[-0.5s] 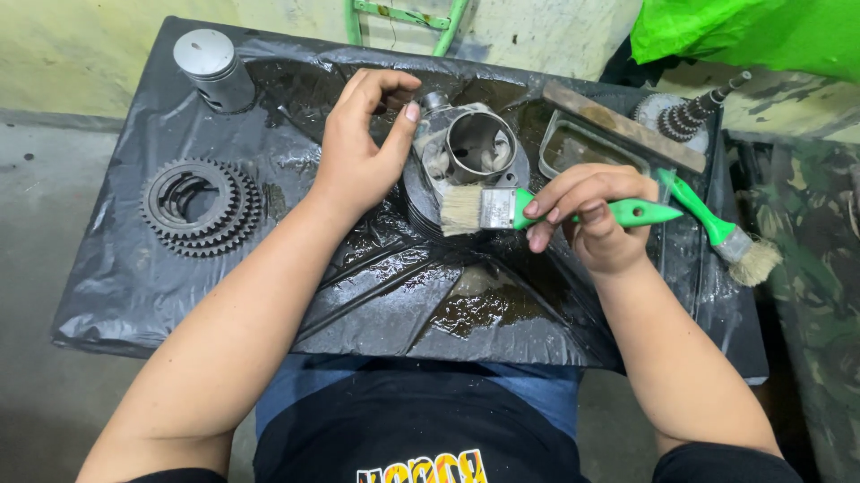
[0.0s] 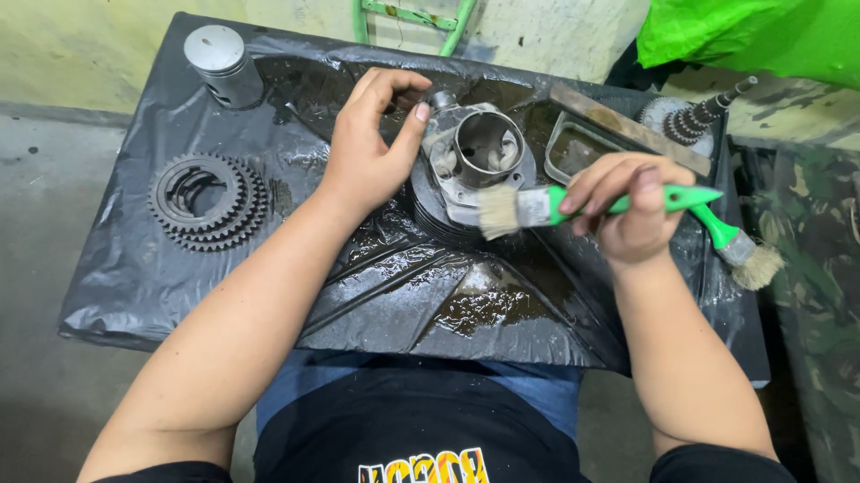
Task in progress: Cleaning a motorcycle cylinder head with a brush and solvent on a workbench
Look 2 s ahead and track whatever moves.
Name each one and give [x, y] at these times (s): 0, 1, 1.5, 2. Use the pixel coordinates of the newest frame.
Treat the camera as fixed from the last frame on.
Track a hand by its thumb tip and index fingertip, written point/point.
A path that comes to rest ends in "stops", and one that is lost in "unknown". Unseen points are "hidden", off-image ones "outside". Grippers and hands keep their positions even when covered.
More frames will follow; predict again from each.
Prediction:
green-handled paintbrush: [591, 204] [556, 139] [622, 155] [579, 134]
right hand: [644, 169]/[593, 213] [583, 150]/[555, 157] [710, 115]/[644, 156] [615, 128]/[597, 131]

